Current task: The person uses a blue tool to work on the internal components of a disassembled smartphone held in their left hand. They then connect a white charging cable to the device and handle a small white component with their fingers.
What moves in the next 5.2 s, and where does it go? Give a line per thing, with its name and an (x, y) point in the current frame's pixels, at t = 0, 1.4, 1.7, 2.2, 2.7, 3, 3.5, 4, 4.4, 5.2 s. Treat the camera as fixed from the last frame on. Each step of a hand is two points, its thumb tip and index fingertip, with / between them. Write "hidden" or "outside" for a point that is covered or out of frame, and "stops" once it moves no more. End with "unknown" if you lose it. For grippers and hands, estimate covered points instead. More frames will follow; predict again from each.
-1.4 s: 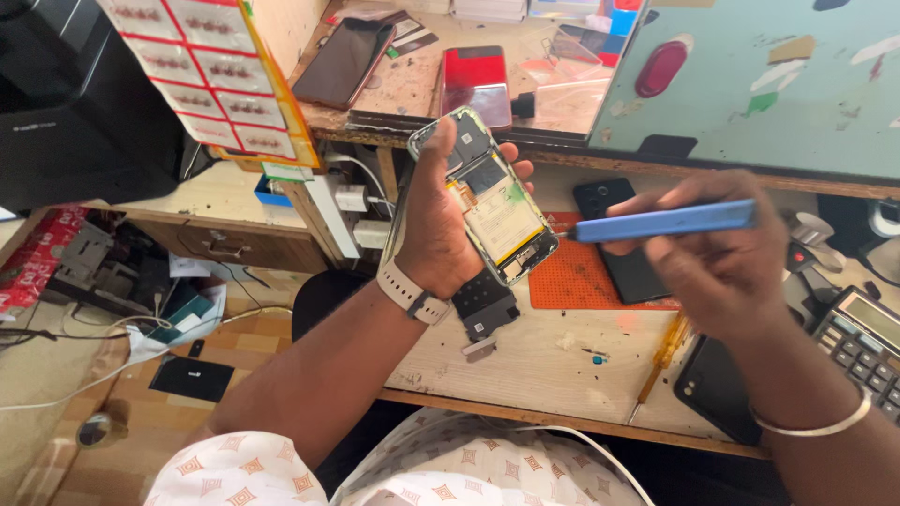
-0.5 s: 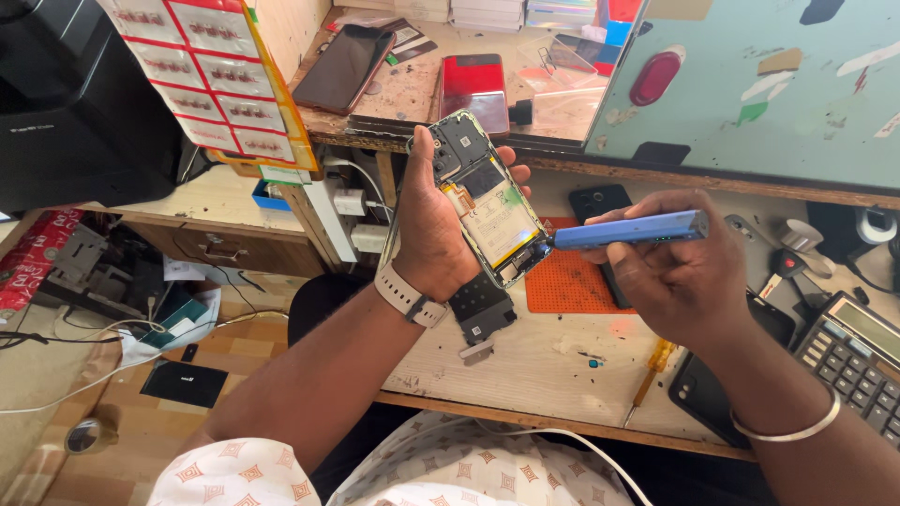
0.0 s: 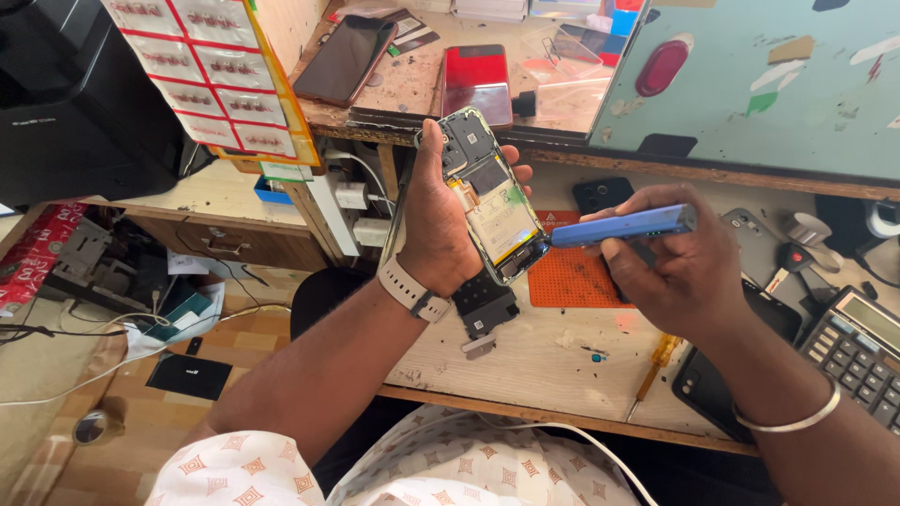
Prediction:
disassembled smartphone: (484, 194) (484, 196) (501, 212) (523, 241) (500, 198) (489, 193) (487, 194) (489, 193) (491, 194) (499, 203)
blue electric screwdriver: (620, 228) (618, 230) (642, 213) (637, 216) (651, 233) (622, 240) (604, 254) (606, 252) (606, 254) (635, 225)
left hand: (421, 124)/(486, 131) (432, 125)/(484, 131) (470, 127)/(512, 152) (512, 153)/(540, 192) (436, 124)/(501, 136) (416, 121)/(485, 132) (424, 125)/(487, 133) (430, 126)/(489, 132) (433, 126)/(490, 132) (450, 123)/(503, 139)
right hand: (611, 240)/(629, 212) (611, 247)/(619, 216) (631, 223)/(642, 204) (628, 230)/(635, 205) (646, 244)/(662, 210) (613, 253)/(627, 219) (594, 268)/(607, 237) (594, 267)/(607, 237) (595, 267)/(609, 237) (624, 236)/(638, 208)

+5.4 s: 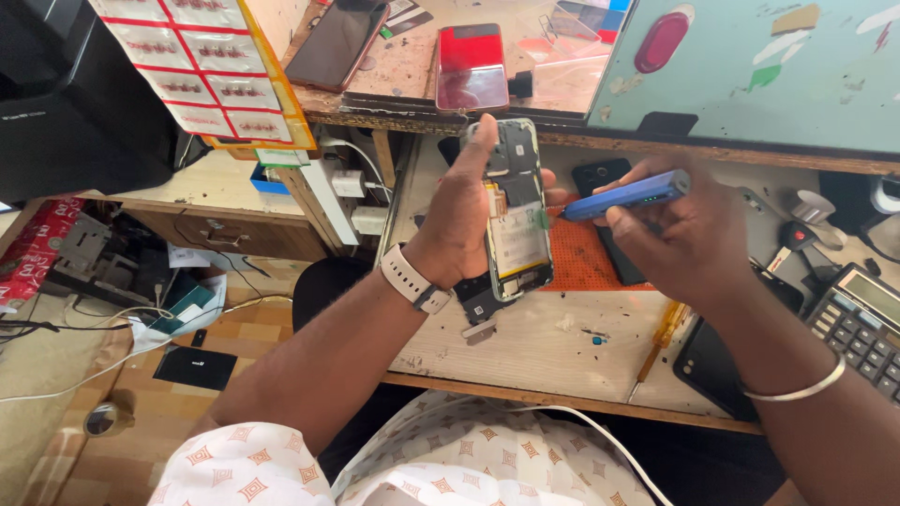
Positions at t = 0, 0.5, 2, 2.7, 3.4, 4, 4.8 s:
disassembled smartphone: (512, 208) (500, 189) (481, 172) (481, 171) (523, 227) (484, 171) (481, 171)
blue electric screwdriver: (624, 197) (646, 217) (612, 225) (612, 225) (623, 204) (639, 212) (631, 212)
left hand: (480, 121)/(531, 150) (444, 111)/(505, 131) (412, 102)/(479, 110) (414, 104)/(482, 112) (512, 135)/(542, 183) (409, 100)/(484, 110) (408, 103)/(483, 112)
right hand: (614, 210)/(626, 184) (639, 223)/(653, 194) (601, 243)/(614, 207) (600, 243)/(612, 208) (617, 215)/(634, 186) (630, 223)/(647, 189) (618, 230)/(630, 193)

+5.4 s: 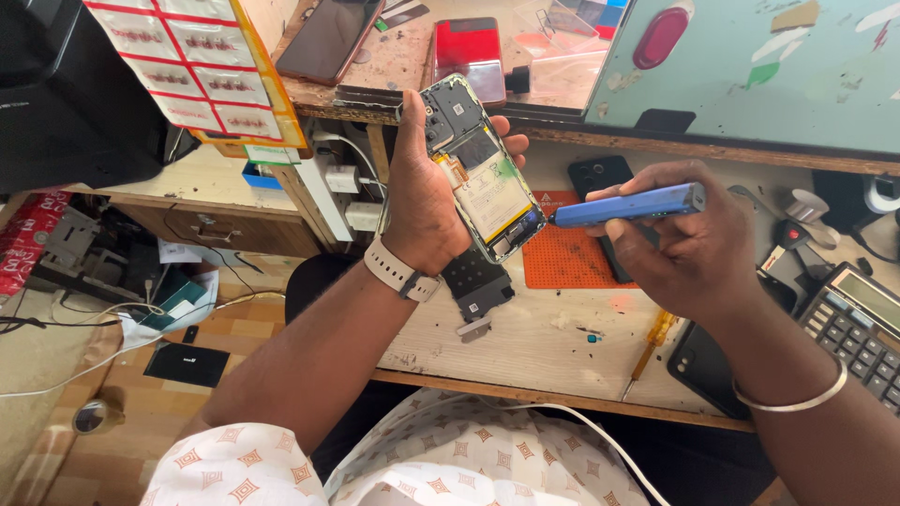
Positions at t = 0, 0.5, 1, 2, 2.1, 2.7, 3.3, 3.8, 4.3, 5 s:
left hand: (400, 96)/(477, 109) (401, 97)/(478, 108) (406, 99)/(480, 108) (420, 97)/(488, 112) (418, 95)/(487, 112) (417, 97)/(488, 117) (416, 96)/(488, 116) (417, 97)/(486, 113) (415, 97)/(485, 111) (423, 98)/(487, 111)

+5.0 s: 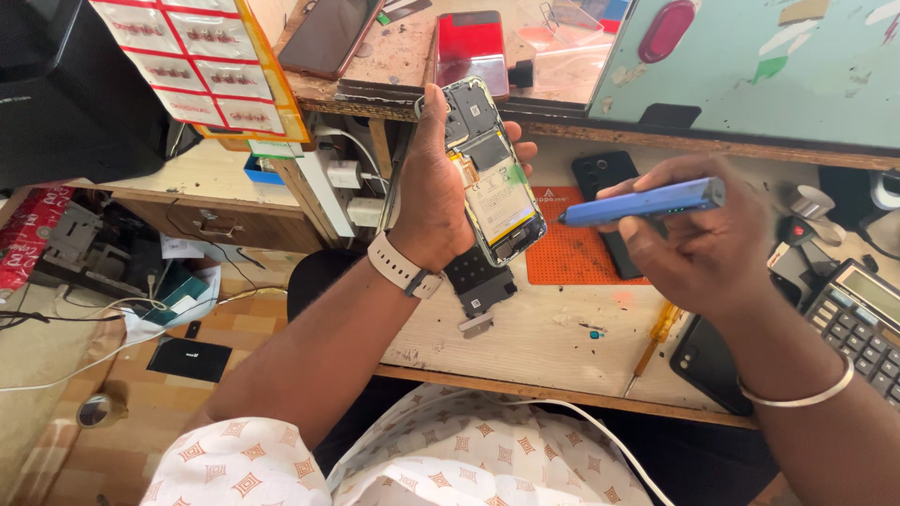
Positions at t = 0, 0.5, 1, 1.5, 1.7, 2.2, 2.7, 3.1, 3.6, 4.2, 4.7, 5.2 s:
disassembled smartphone: (488, 169) (487, 167) (479, 165) (478, 165) (478, 165) (478, 166) (509, 205) (518, 218) (496, 177) (492, 173) stops
blue electric screwdriver: (641, 204) (608, 229) (599, 233) (599, 234) (599, 235) (614, 227) (625, 196) (612, 199) (612, 240) (588, 250) (582, 256) (582, 256)
left hand: (425, 92)/(490, 106) (419, 92)/(489, 103) (414, 94)/(480, 101) (414, 93)/(481, 99) (413, 94)/(480, 99) (412, 93)/(481, 101) (496, 108)/(536, 154) (508, 130)/(541, 177) (439, 95)/(504, 101) (426, 100)/(493, 108) stops
right hand: (630, 215)/(646, 182) (599, 246)/(610, 211) (589, 250)/(600, 218) (588, 248)/(601, 216) (587, 250)/(603, 218) (600, 240)/(617, 205) (615, 208)/(630, 180) (603, 213)/(618, 187) (602, 254)/(626, 216) (580, 264)/(597, 232) (568, 270)/(589, 237) (571, 269)/(589, 239)

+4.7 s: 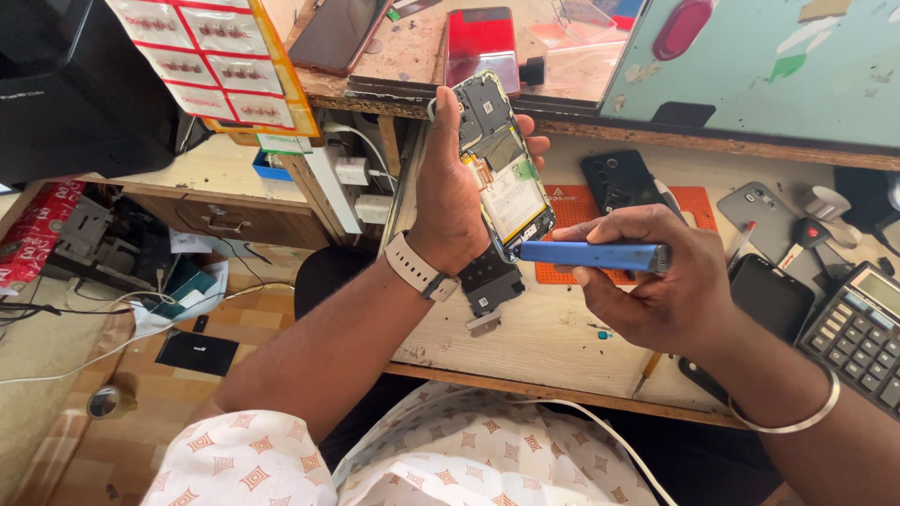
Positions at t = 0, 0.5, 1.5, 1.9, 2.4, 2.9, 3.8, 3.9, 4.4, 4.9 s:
blue electric screwdriver: (592, 254) (593, 255) (632, 224) (611, 230) (600, 240) (589, 254) (584, 253) (584, 253) (586, 247) (612, 231)
left hand: (436, 97)/(501, 100) (437, 97)/(503, 101) (444, 96)/(501, 102) (440, 94)/(503, 104) (435, 92)/(501, 104) (431, 96)/(494, 101) (422, 90)/(487, 98) stops
right hand: (578, 268)/(600, 236) (581, 268)/(600, 238) (623, 240)/(644, 204) (609, 250)/(625, 215) (595, 262)/(610, 223) (584, 268)/(599, 237) (576, 270)/(592, 233) (575, 269)/(592, 231) (578, 264)/(593, 228) (603, 250)/(624, 209)

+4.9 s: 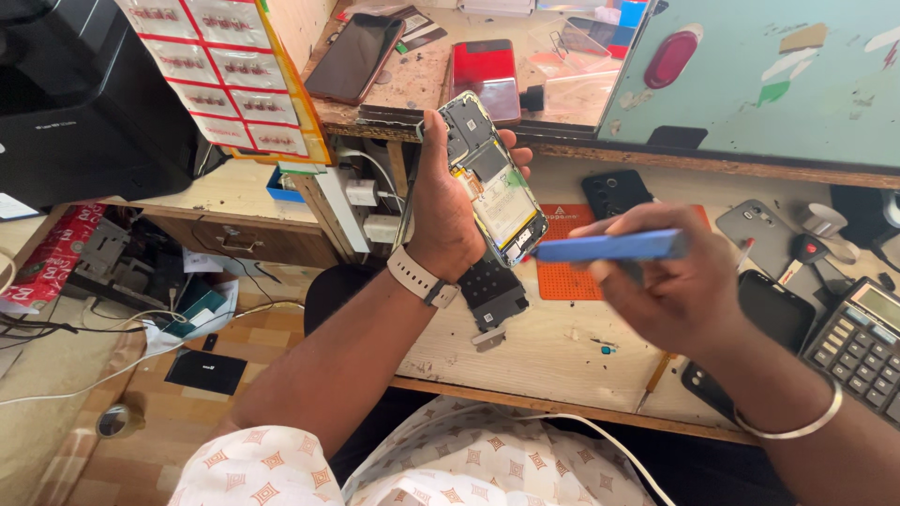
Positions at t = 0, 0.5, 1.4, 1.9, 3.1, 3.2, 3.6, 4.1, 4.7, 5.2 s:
disassembled smartphone: (485, 179) (488, 178) (489, 179) (492, 179) (519, 184) stops
blue electric screwdriver: (609, 247) (595, 246) (588, 259) (635, 218) (526, 279) (521, 277) (514, 285) (517, 278) stops
left hand: (424, 116)/(485, 120) (425, 115)/(489, 121) (429, 117)/(489, 120) (432, 119)/(490, 122) (473, 130)/(515, 133) stops
right hand: (601, 267)/(620, 226) (590, 264)/(606, 230) (583, 275)/(599, 242) (633, 239)/(652, 200) (535, 295)/(518, 257) (535, 299)/(517, 258) (529, 299)/(517, 256) (526, 290)/(519, 237) stops

